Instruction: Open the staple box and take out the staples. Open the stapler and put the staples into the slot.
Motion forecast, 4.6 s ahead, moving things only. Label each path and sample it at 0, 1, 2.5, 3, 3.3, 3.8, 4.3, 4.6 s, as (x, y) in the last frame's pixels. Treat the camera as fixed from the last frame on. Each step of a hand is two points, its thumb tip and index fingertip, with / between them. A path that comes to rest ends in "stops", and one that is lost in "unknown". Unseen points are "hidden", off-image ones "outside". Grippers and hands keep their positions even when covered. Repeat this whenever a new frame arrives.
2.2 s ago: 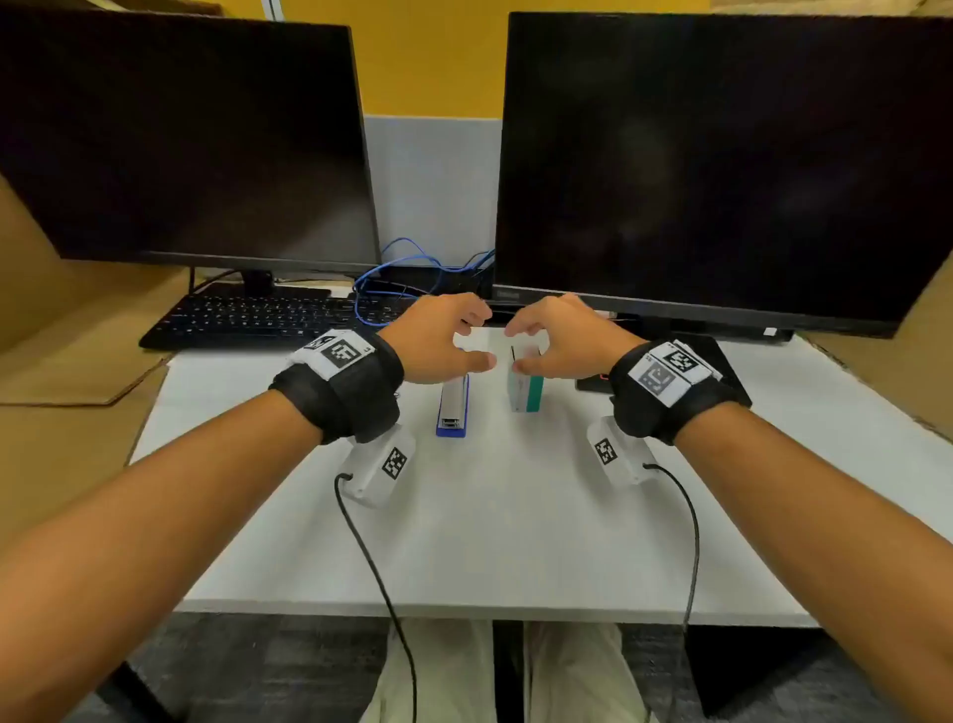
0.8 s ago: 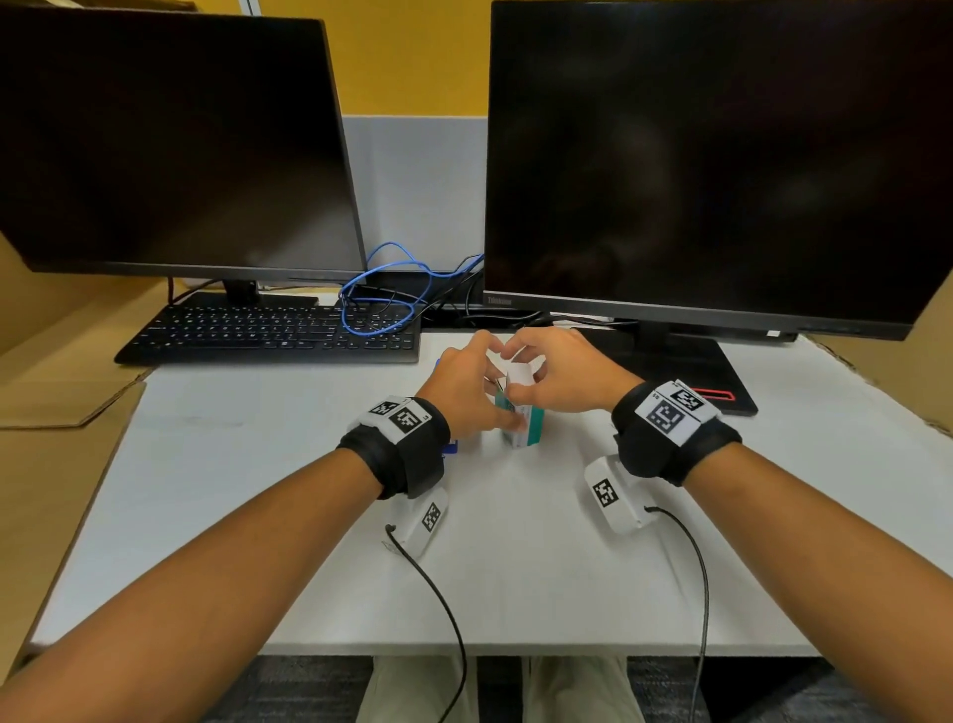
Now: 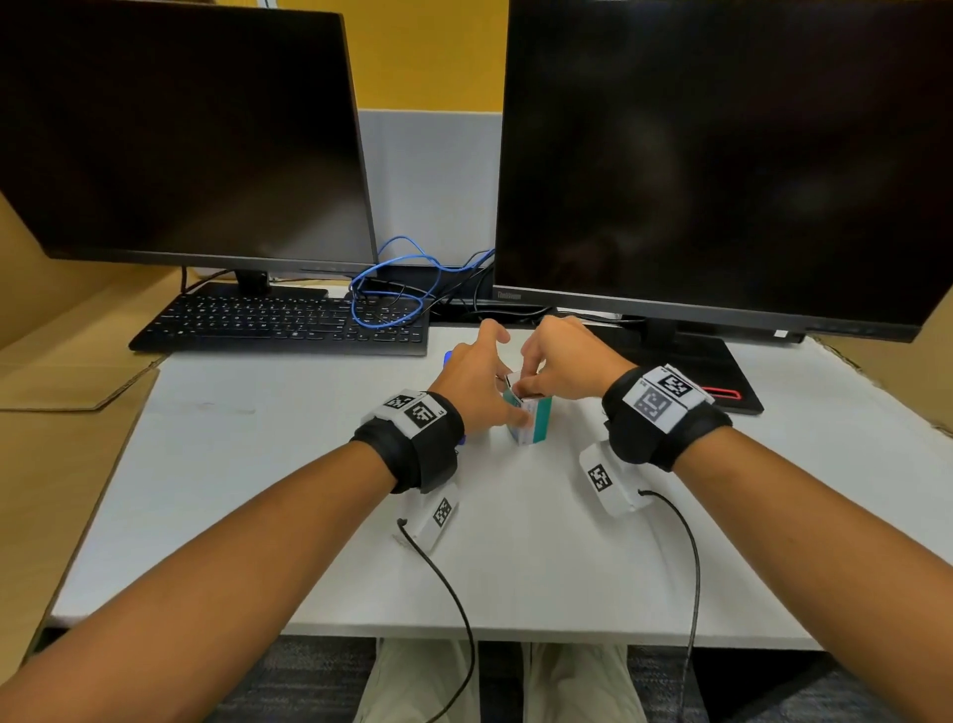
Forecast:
blue and white stapler: (453, 400) (453, 400) (453, 400) (462, 408) (471, 402) (472, 422) (476, 427) (441, 422)
left hand: (535, 421)/(510, 346) (537, 419)/(512, 356) (531, 438)/(515, 363) (468, 403)/(461, 365) (456, 413)/(463, 372) (484, 422)/(483, 392) (476, 420)/(481, 403) (442, 379)/(443, 363)
right hand: (513, 385)/(524, 383) (588, 309)/(569, 314) (499, 388)/(506, 355) (517, 392)/(529, 377) (521, 395)/(530, 380) (489, 415)/(502, 370) (483, 448)/(500, 417) (487, 439)/(492, 398)

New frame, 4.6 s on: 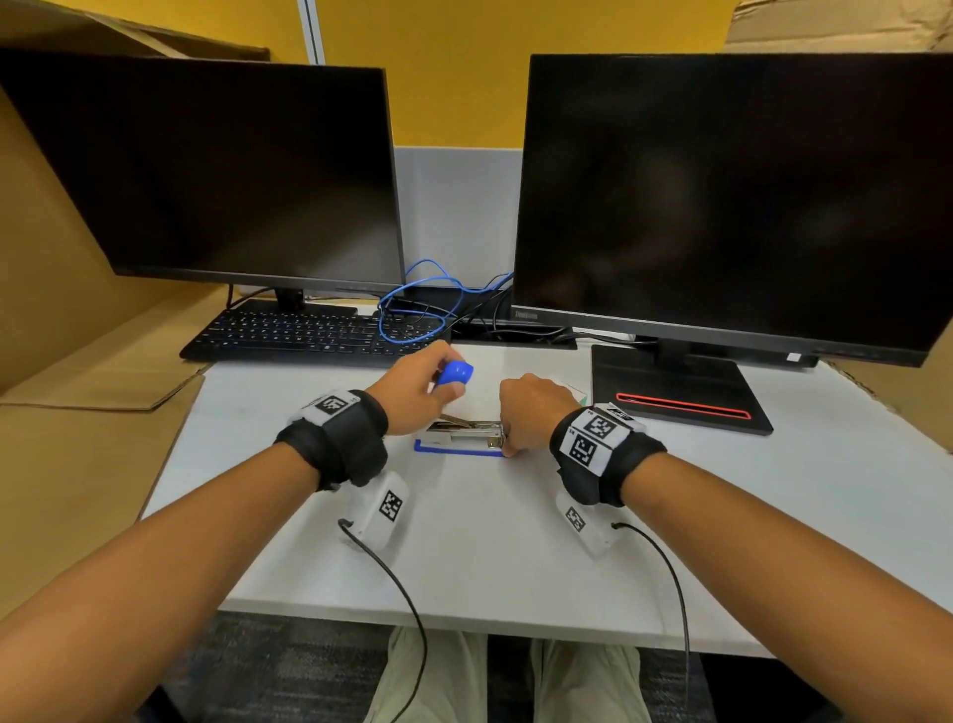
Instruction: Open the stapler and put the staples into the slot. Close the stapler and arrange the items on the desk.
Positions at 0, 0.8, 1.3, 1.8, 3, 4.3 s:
blue and white stapler: (460, 426) (454, 427) (453, 432) (452, 438) (452, 442) (473, 445)
left hand: (462, 389)/(463, 375) (445, 383)/(448, 367) (415, 375)/(419, 360) (385, 387)/(390, 375) (372, 446)/(377, 424) (454, 429)/(469, 423)
right hand: (503, 448)/(508, 410) (465, 437)/(482, 424) (470, 437)/(487, 434) (471, 441)/(487, 433) (494, 408)/(490, 396) (507, 417)/(500, 417)

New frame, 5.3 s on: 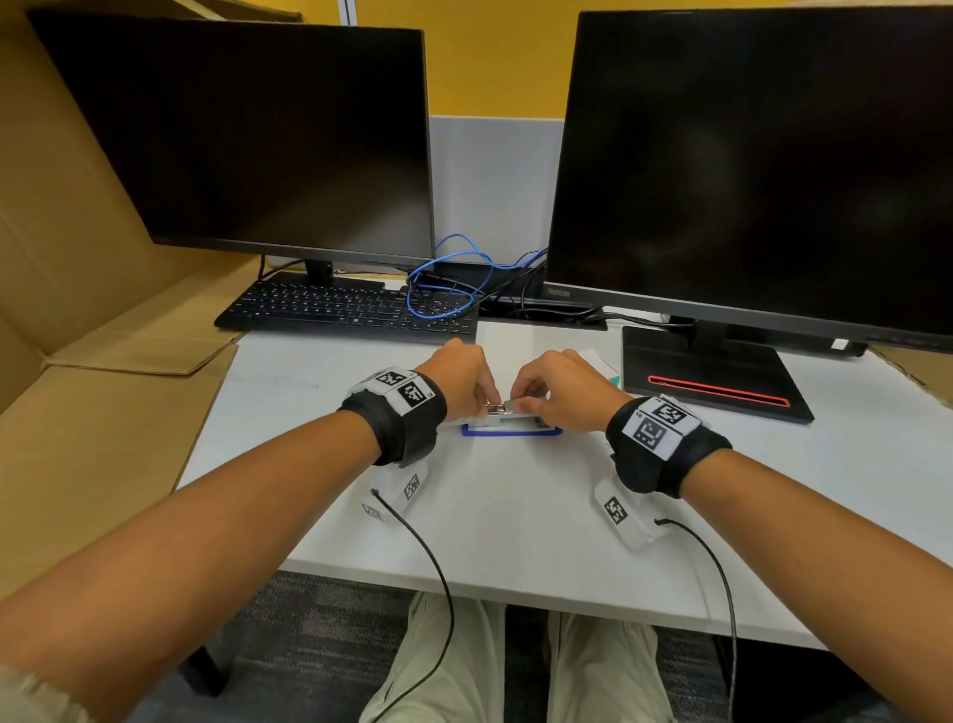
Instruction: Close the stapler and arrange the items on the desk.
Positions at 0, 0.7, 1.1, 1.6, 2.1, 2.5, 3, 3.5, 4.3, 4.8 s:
white and teal staple box: (599, 373) hidden hidden hidden hidden hidden hidden hidden (600, 395) (592, 390)
blue and white stapler: (500, 423) (501, 422) (503, 421) (492, 419) (491, 419) (495, 416) (502, 410) (513, 408) (494, 405) (503, 411)
left hand: (483, 408)/(497, 399) (478, 401)/(505, 394) (481, 404)/(502, 387) (435, 433)/(430, 405) (419, 417)/(424, 393) (435, 395)/(440, 367) (483, 385)/(478, 347) (514, 403)/(516, 375) (508, 390)/(505, 350) (505, 406)/(521, 363)
right hand: (513, 405)/(513, 402) (519, 418)/(517, 403) (535, 406)/(523, 406) (536, 407)/(535, 409) (537, 406)/(535, 406) (537, 406)/(534, 407) (540, 407)/(538, 412) (542, 418)/(557, 413) (575, 384)/(573, 370) (590, 393)/(580, 364)

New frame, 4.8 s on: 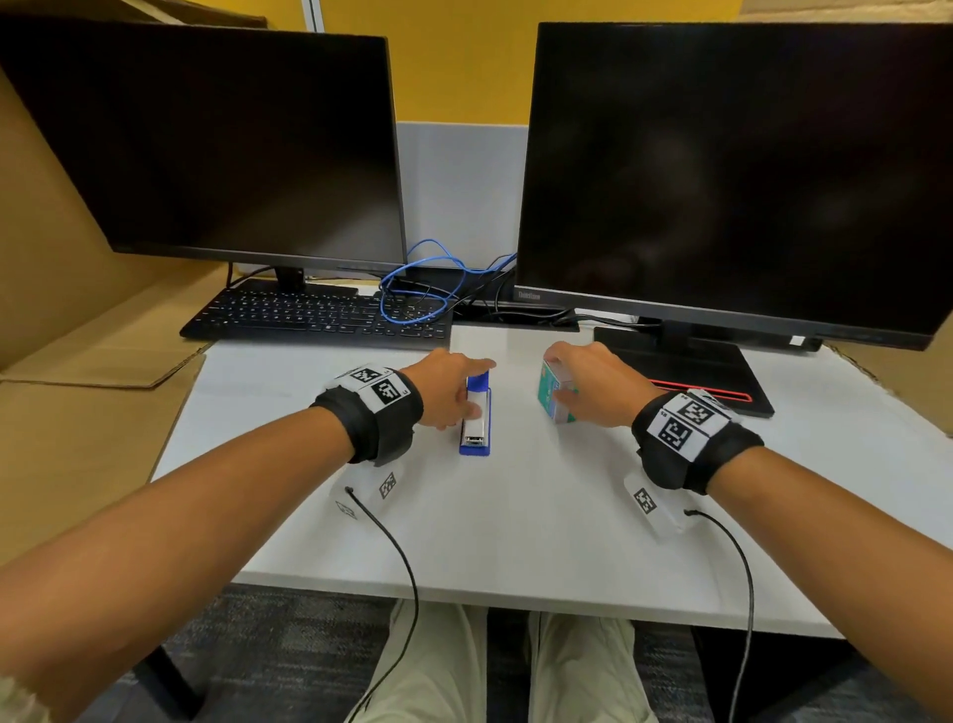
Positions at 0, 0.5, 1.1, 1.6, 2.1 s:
white and teal staple box: (555, 392) (525, 388) (494, 374) stops
blue and white stapler: (476, 414) (458, 402) (437, 384) stops
left hand: (478, 410)/(493, 366) (464, 391)/(468, 352) (436, 378)/(443, 337) stops
right hand: (561, 394)/(551, 365) (533, 389)/(522, 359) (497, 370)/(493, 350) (495, 372)/(493, 341) (506, 369)/(491, 341)

